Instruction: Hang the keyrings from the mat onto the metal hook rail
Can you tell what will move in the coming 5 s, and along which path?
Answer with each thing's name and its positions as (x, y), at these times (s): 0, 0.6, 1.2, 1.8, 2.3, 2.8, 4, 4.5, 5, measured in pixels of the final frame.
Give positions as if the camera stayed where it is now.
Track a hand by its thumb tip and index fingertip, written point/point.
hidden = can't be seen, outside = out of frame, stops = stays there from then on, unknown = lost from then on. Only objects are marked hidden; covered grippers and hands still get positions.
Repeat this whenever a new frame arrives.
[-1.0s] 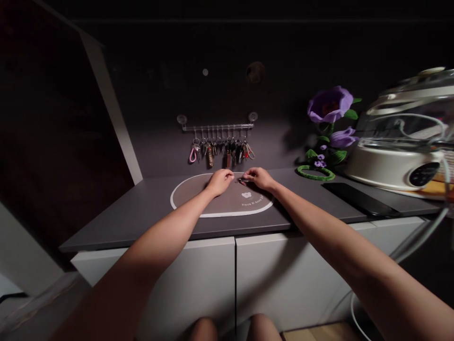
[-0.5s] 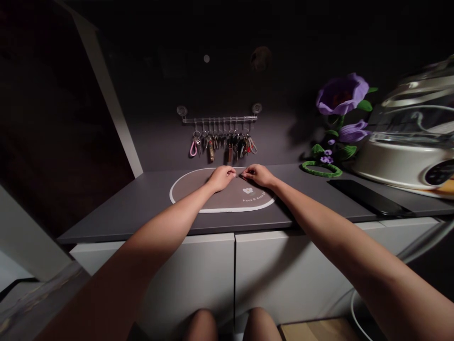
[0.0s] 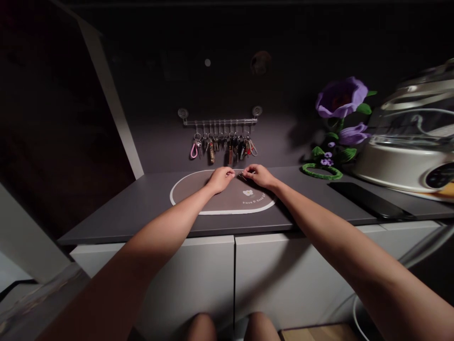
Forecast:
small metal keyring with key: (243, 177) (244, 173) (253, 160) (258, 139) (257, 141) (258, 142) (255, 140) hidden hidden
keyring with pink loop: (195, 150) (195, 150) (195, 150) (195, 150) (195, 150) (195, 150) (195, 150) (197, 146) (212, 149)
left hand: (233, 175)/(236, 175) (233, 172)/(236, 173) (233, 172)/(236, 174) (234, 172)/(236, 175) (233, 172)/(236, 175) (233, 172)/(235, 172) (213, 186)/(195, 155) (205, 143)/(196, 139) (205, 130)/(214, 136)
right hand: (242, 174)/(245, 176) (246, 163)/(249, 166) (255, 151)/(257, 155) (259, 124)/(259, 130) (257, 128)/(257, 132) (257, 134)/(257, 135) (238, 176)/(249, 151) (250, 133)/(256, 133) (255, 131)/(248, 134)

